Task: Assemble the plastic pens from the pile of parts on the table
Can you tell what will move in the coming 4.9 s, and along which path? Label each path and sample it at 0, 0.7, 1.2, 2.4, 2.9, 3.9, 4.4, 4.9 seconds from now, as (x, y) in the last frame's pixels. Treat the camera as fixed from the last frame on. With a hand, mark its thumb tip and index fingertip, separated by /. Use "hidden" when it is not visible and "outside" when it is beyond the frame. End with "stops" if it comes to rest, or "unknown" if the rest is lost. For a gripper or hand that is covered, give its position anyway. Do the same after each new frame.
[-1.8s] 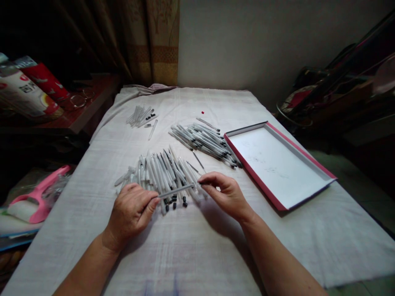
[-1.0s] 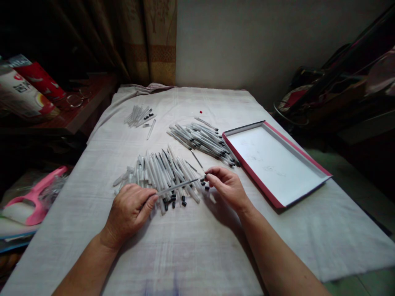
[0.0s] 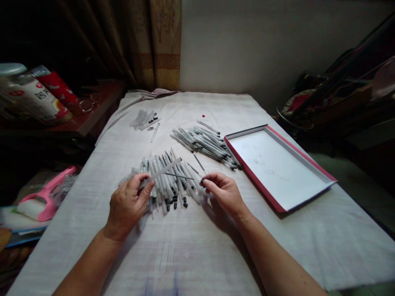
translucent pen barrel: (162, 172) (168, 184) (170, 188) (180, 186) (192, 184) (192, 193) stops
thin black ink refill: (182, 177) (178, 182) (175, 183) (162, 177) stops
left hand: (153, 182)/(149, 178) (159, 188)/(160, 179) (152, 189)/(158, 185) (169, 194)/(168, 195) (175, 198)/(173, 201) (131, 178)/(133, 176) (127, 176)/(128, 176) (130, 179)/(133, 173)
right hand: (202, 181)/(202, 181) (199, 184)/(200, 185) (201, 180)/(202, 182) (190, 189)/(188, 183) (198, 178)/(195, 181) (185, 156)/(186, 162) (222, 158)/(222, 156) (221, 157)/(221, 159)

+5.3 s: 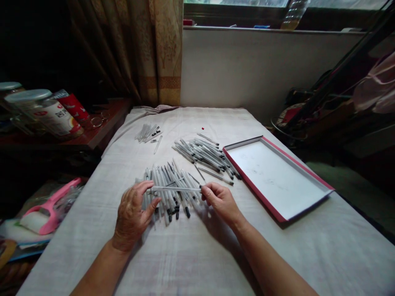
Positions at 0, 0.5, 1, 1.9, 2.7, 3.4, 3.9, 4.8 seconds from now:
translucent pen barrel: (176, 189) (176, 195) (178, 197) (177, 195) (178, 196) (174, 192) (176, 193) (168, 188)
left hand: (160, 198)/(155, 184) (159, 202)/(155, 199) (159, 201)/(159, 202) (155, 201)/(154, 213) (156, 201)/(155, 212) (152, 197)/(149, 214) (153, 197)/(150, 214) (147, 196)/(150, 205)
right hand: (199, 185)/(202, 197) (202, 184)/(205, 203) (200, 185)/(207, 204) (200, 193)/(199, 189) (202, 186)/(202, 195) (205, 188)/(204, 186) (204, 188)/(199, 186) (206, 189)/(204, 190)

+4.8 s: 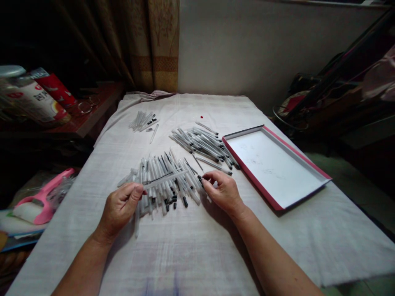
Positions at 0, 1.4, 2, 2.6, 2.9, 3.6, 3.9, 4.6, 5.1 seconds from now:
translucent pen barrel: (214, 165) (214, 165) (211, 162) (210, 166) (208, 169) (178, 186) (178, 187) stops
left hand: (142, 187)/(145, 196) (119, 172)/(120, 174) (121, 177)/(122, 172) (125, 177)/(127, 173) (122, 176)/(125, 170) (157, 193)/(159, 187) (158, 193)/(159, 188) stops
right hand: (203, 180)/(202, 181) (204, 173)/(200, 170) (218, 169)/(216, 166) (221, 174)/(220, 174) (217, 174)/(215, 173) (200, 180)/(197, 186) (199, 180)/(201, 189) stops

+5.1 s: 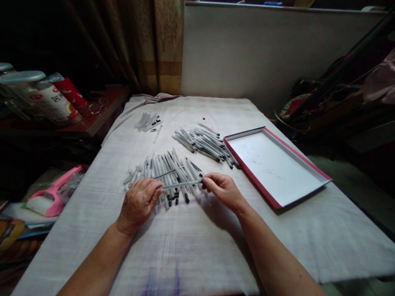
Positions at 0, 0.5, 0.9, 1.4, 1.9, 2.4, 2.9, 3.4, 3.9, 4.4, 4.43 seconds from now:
translucent pen barrel: (180, 184) (179, 185) (178, 182) (179, 183) (180, 184) (173, 179) (166, 171) (175, 180) (183, 191) hidden hidden
small black pen end plug: (202, 181) (201, 182) (206, 175) (208, 175) (208, 175) (208, 175) (208, 175) hidden hidden hidden hidden
left hand: (162, 190)/(162, 186) (162, 190)/(162, 186) (160, 188)/(160, 188) (160, 188)/(161, 186) (162, 189)/(163, 186) (158, 186)/(157, 183) (150, 182)/(149, 178) (160, 187)/(160, 182) (171, 196)/(169, 194) (120, 169)/(122, 169) (121, 169)/(122, 168)
right hand: (202, 179)/(201, 186) (201, 184)/(198, 182) (206, 176)/(205, 175) (211, 174)/(207, 173) (200, 181)/(197, 184) (217, 166)/(214, 167) (215, 171)/(212, 170) (208, 178)/(205, 180) (193, 186)/(193, 188) (207, 168)/(203, 166) (204, 170)/(200, 167)

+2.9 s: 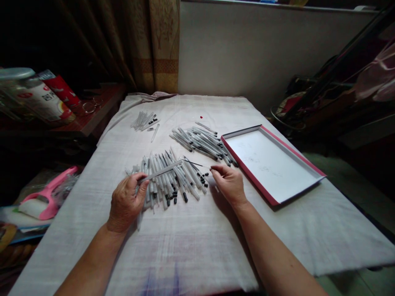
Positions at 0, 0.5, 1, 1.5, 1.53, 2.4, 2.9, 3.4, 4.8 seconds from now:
translucent pen barrel: (164, 171) (173, 180) (181, 190) hidden hidden hidden hidden hidden hidden
translucent pen barrel: hidden hidden hidden hidden hidden hidden hidden (172, 174) (177, 185)
left hand: (148, 182)/(146, 178) (158, 187)/(158, 182) (169, 196)/(167, 194) (117, 169)/(118, 169) (118, 170)/(118, 168) (127, 172)/(128, 167) (128, 172)/(128, 166) (150, 182)/(146, 168) (157, 190)/(158, 193)
right hand: (213, 170)/(210, 168) (206, 177)/(203, 179) (192, 185)/(191, 187) (205, 167)/(201, 165) (202, 169)/(198, 166) (194, 145)/(194, 144) (192, 141)/(194, 144) (198, 169)/(198, 181) (202, 180)/(195, 178)

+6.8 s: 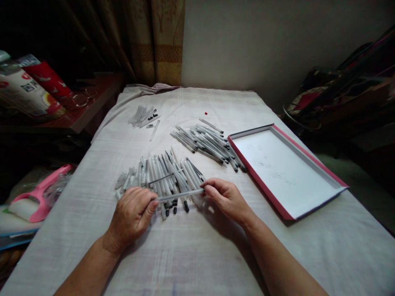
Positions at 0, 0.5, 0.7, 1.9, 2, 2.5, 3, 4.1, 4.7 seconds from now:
translucent pen barrel: (179, 195) (174, 187) (173, 187) (177, 196) (177, 197) (166, 188) (160, 180) hidden hidden
thin black ink refill: hidden hidden hidden hidden hidden (195, 186) (194, 176) (195, 170) (195, 170)
small black pen end plug: (204, 190) (209, 181) (208, 181) (210, 180) (210, 180) (210, 180) hidden hidden hidden
left hand: (156, 201)/(157, 202) (152, 197)/(152, 200) (152, 197)/(152, 200) (158, 202)/(158, 197) (157, 203)/(157, 198) (143, 194)/(144, 190) (141, 191)/(140, 189) (114, 176)/(121, 181) (131, 179)/(134, 168)
right hand: (203, 190)/(200, 190) (209, 180)/(207, 182) (208, 181)/(204, 182) (199, 196)/(201, 203) (199, 195)/(200, 204) (211, 184)/(208, 197) (206, 184)/(204, 189) (214, 179)/(207, 175) (198, 187)/(194, 182)

